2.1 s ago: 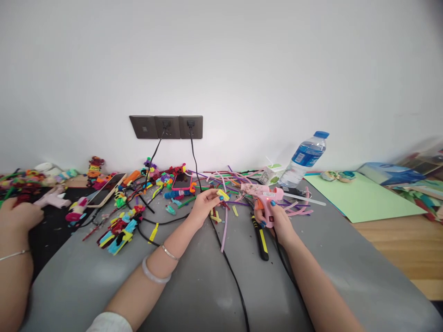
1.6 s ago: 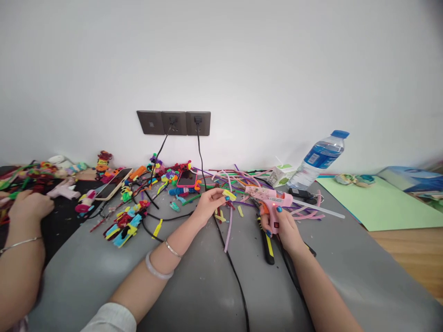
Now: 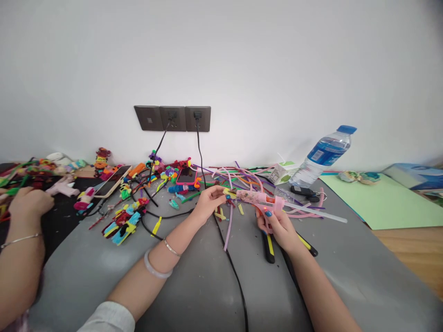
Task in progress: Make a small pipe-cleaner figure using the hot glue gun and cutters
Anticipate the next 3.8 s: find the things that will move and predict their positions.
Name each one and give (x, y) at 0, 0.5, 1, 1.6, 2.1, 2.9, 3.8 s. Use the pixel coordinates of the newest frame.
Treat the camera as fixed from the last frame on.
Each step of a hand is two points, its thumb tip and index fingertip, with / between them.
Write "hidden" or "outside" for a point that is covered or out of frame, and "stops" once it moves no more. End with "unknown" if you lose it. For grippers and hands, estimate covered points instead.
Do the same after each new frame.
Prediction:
left hand: (231, 197)/(228, 191) (229, 194)/(226, 190) (226, 193)/(223, 187) (225, 192)/(221, 185) (228, 196)/(224, 190) stops

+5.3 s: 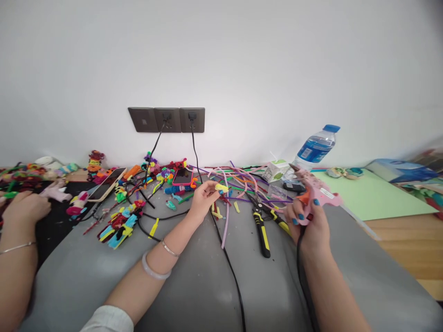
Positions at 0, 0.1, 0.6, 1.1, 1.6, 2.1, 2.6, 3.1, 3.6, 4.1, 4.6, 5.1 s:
pink hot glue gun: (316, 193) (335, 207) (353, 247) (345, 240) (352, 247) stops
short yellow pipe-cleaner piece: (216, 215) (216, 215) (216, 215) (216, 215) (215, 212) (231, 200) (234, 190) (230, 193) stops
left hand: (222, 192)/(218, 185) (222, 193)/(218, 185) (221, 191)/(217, 185) (219, 191)/(216, 185) (219, 189)/(215, 184) (218, 188)/(214, 183) (225, 194)/(222, 189) (228, 197)/(226, 191) stops
right hand: (312, 197)/(308, 216) (323, 207)/(327, 221) (361, 244)/(343, 232) (352, 253)/(335, 244) (223, 215)/(219, 216) (234, 201)/(235, 205) (238, 192)/(237, 194) (236, 194)/(236, 198) (236, 195)/(236, 199) (239, 192)/(236, 193) (237, 193)/(233, 194) (236, 194)/(234, 195)

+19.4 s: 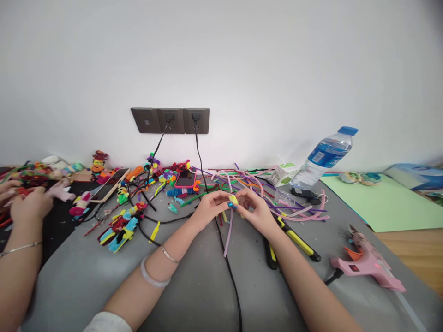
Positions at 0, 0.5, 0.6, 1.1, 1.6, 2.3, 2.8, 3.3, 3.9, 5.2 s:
pink hot glue gun: (369, 265) (369, 265) (369, 265) (369, 265) (369, 265) (369, 265) (369, 265) (369, 265) (369, 265) (315, 194)
small yellow pipe-cleaner figure: (233, 200) (234, 202) (234, 202) (234, 203) (226, 194) stops
left hand: (233, 204)/(233, 198) (234, 208)/(235, 201) (234, 207)/(235, 202) (234, 206)/(234, 201) (227, 196)/(223, 192) (228, 197)/(225, 193) (230, 200)/(227, 194) stops
right hand: (233, 203)/(235, 200) (235, 203)/(236, 200) (234, 204)/(236, 200) (234, 206)/(233, 199) (242, 197)/(241, 199) (246, 193)/(246, 204) (235, 202)/(233, 197) (235, 203)/(235, 200) (315, 247)/(309, 235) (327, 198)/(291, 204)

